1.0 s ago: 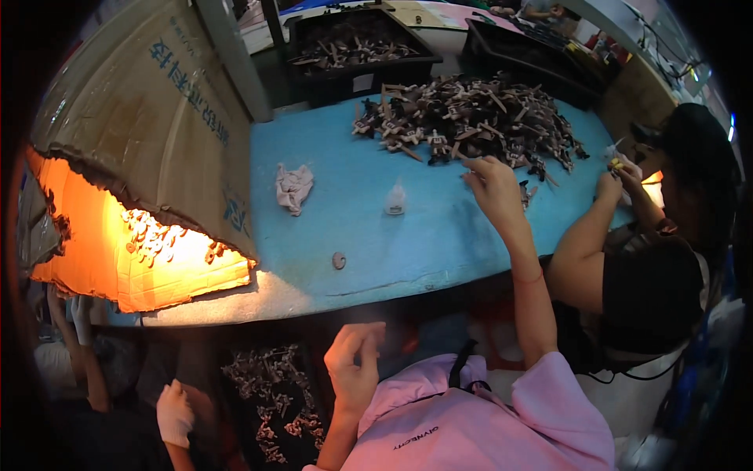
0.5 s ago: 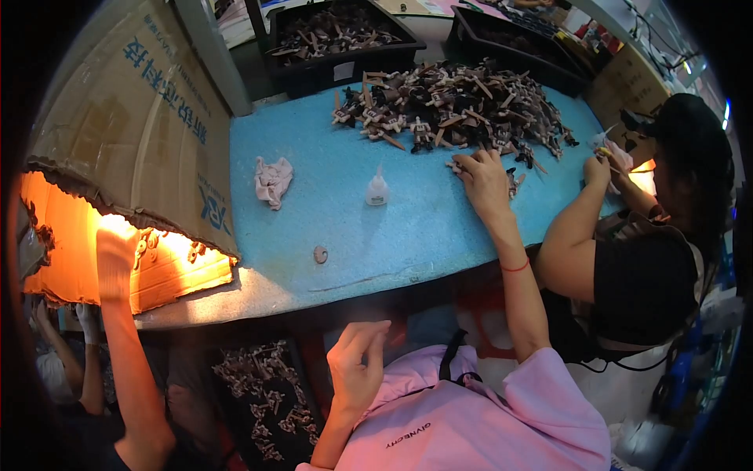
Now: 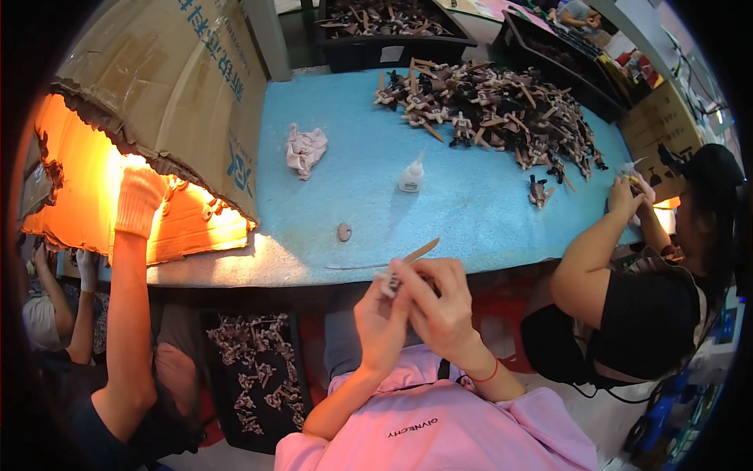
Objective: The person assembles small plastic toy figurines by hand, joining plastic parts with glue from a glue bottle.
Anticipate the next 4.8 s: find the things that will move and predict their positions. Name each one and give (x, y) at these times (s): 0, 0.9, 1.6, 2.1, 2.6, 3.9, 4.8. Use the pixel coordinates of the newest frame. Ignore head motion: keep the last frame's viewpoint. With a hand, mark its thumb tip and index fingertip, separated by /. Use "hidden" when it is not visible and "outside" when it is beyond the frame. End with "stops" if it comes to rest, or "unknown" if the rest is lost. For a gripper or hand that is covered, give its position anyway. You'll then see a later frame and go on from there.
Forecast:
small toy figurine with tan sword: (393, 279) (340, 305) (329, 319) (330, 321) (333, 321) (337, 330) (337, 333)
translucent glue bottle with thin nozzle: (412, 178) (463, 261) (439, 369) (431, 376) (428, 377) (449, 363) (443, 371)
left hand: (407, 292)/(401, 268) (344, 311)/(332, 290) (333, 322)/(310, 305) (334, 325)/(309, 308) (338, 326)/(313, 307) (342, 332)/(319, 312) (345, 335)/(322, 315)
right hand: (404, 298)/(401, 264) (454, 273)/(458, 256) (417, 383)/(433, 353) (413, 388)/(430, 359) (408, 387)/(424, 360) (435, 383)/(456, 348) (424, 409)/(446, 355)

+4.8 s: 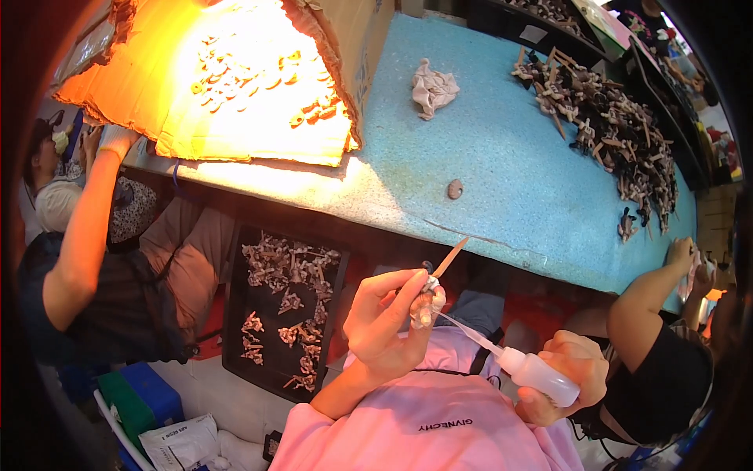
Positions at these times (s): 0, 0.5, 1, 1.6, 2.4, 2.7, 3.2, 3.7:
translucent glue bottle with thin nozzle: (539, 376) (540, 371) (541, 377) (531, 383) (533, 378) (525, 380) (530, 374) (597, 313)
right hand: (501, 410)/(545, 360) (510, 384)/(546, 356) (508, 387)/(548, 363) (502, 398)/(536, 371) (505, 391)/(542, 364) (492, 388)/(526, 364) (493, 395)/(538, 358) (610, 336)/(591, 303)

